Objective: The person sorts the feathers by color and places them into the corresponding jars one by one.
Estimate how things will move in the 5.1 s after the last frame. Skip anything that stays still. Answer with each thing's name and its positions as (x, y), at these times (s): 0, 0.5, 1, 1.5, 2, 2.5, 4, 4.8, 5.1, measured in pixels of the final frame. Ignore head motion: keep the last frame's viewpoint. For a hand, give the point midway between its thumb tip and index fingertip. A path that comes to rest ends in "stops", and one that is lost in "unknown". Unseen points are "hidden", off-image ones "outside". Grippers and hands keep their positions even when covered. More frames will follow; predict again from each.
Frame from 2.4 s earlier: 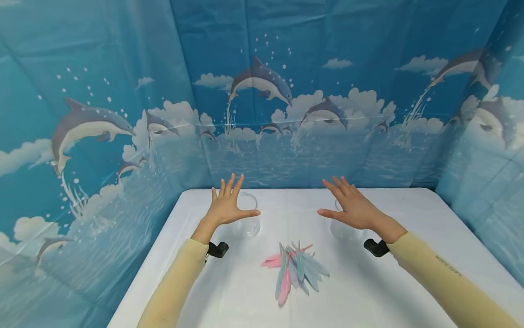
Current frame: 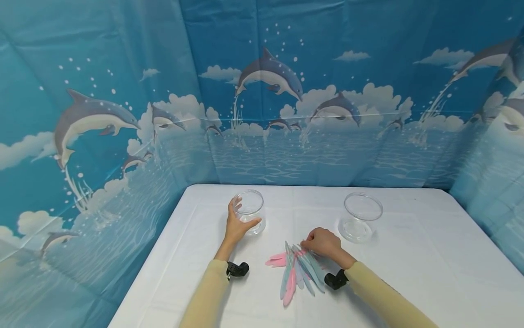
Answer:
light blue feather: (314, 263) (311, 253) (284, 217) (259, 192) (254, 203) (251, 208) stops
light blue feather: hidden hidden (310, 262) hidden hidden hidden (311, 262) (306, 237) (295, 222)
right hand: (314, 245) (310, 229) (294, 195) (275, 174) (266, 187) (286, 192) (308, 248) (307, 221) (298, 205)

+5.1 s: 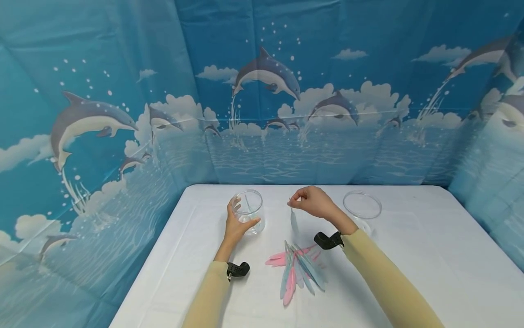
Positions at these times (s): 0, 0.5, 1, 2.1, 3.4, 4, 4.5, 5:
light blue feather: (294, 221) (266, 192) (255, 202) (254, 207) stops
light blue feather: hidden hidden hidden (305, 263) (306, 264) (308, 254) (302, 232) (282, 206)
pink feather: (290, 287) (290, 287) (290, 287) (290, 287) (288, 282) (277, 282) stops
right hand: (297, 204) (282, 176) (267, 186) (295, 220) (307, 250) (307, 241) (302, 221) (291, 186)

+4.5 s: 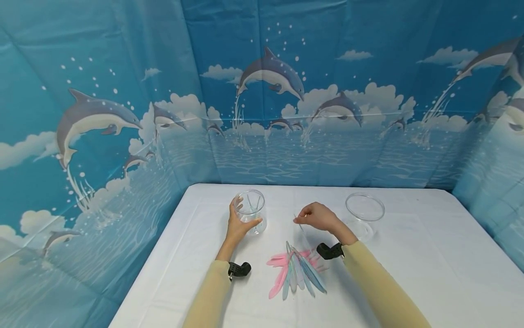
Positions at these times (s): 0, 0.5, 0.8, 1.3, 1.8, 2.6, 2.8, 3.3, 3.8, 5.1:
light blue feather: (304, 233) (284, 207) (271, 195) (257, 202) (255, 208) (255, 208) hidden hidden hidden hidden
light blue feather: (309, 272) (309, 272) (309, 272) hidden hidden (309, 272) (312, 272) (315, 269) (313, 263) (263, 193)
right hand: (304, 222) (294, 187) (286, 176) (268, 183) (280, 194) (306, 252) (307, 255) (306, 253) (309, 251) (281, 174)

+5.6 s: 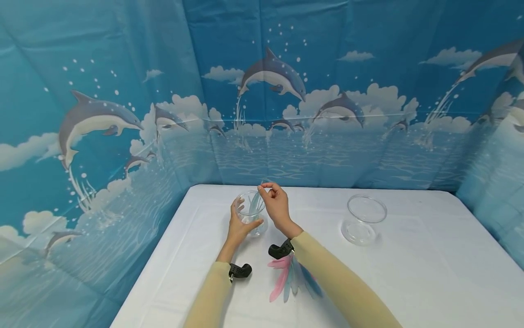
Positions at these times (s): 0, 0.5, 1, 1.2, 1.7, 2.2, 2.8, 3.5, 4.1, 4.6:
light blue feather: (309, 277) (309, 277) (309, 277) (309, 277) (309, 278) (308, 277) (309, 277) (308, 251) (274, 199) (257, 202)
right hand: (267, 187) (278, 194) (296, 222) (303, 240) (309, 253) (306, 254) (306, 254) (308, 235) (291, 184) (272, 189)

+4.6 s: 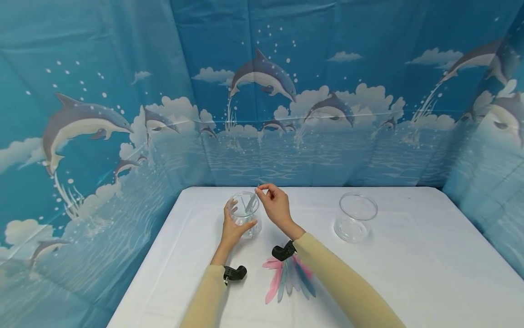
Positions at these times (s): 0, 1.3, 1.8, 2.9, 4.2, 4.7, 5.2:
light blue feather: (305, 280) (305, 280) (303, 279) (298, 261) (250, 213) hidden hidden
right hand: (265, 190) (307, 252) (303, 258) (304, 239) (276, 201) (288, 233) (290, 246)

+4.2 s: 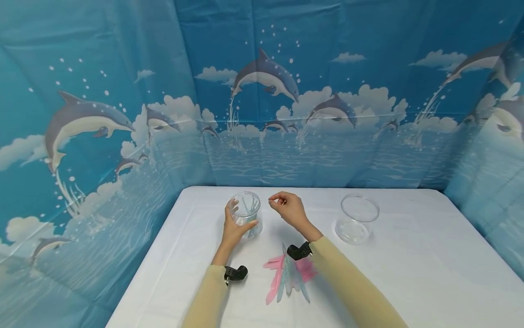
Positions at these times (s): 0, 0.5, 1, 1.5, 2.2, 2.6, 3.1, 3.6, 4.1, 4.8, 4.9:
light blue feather: (288, 277) (288, 277) (288, 277) (286, 275) (293, 269) (292, 255) (278, 217) (261, 197) (249, 209) hidden hidden
right hand: (277, 201) (289, 234) (291, 247) (293, 248) (294, 248) (297, 233) (291, 197) (277, 183) (271, 198) (294, 246) (295, 250)

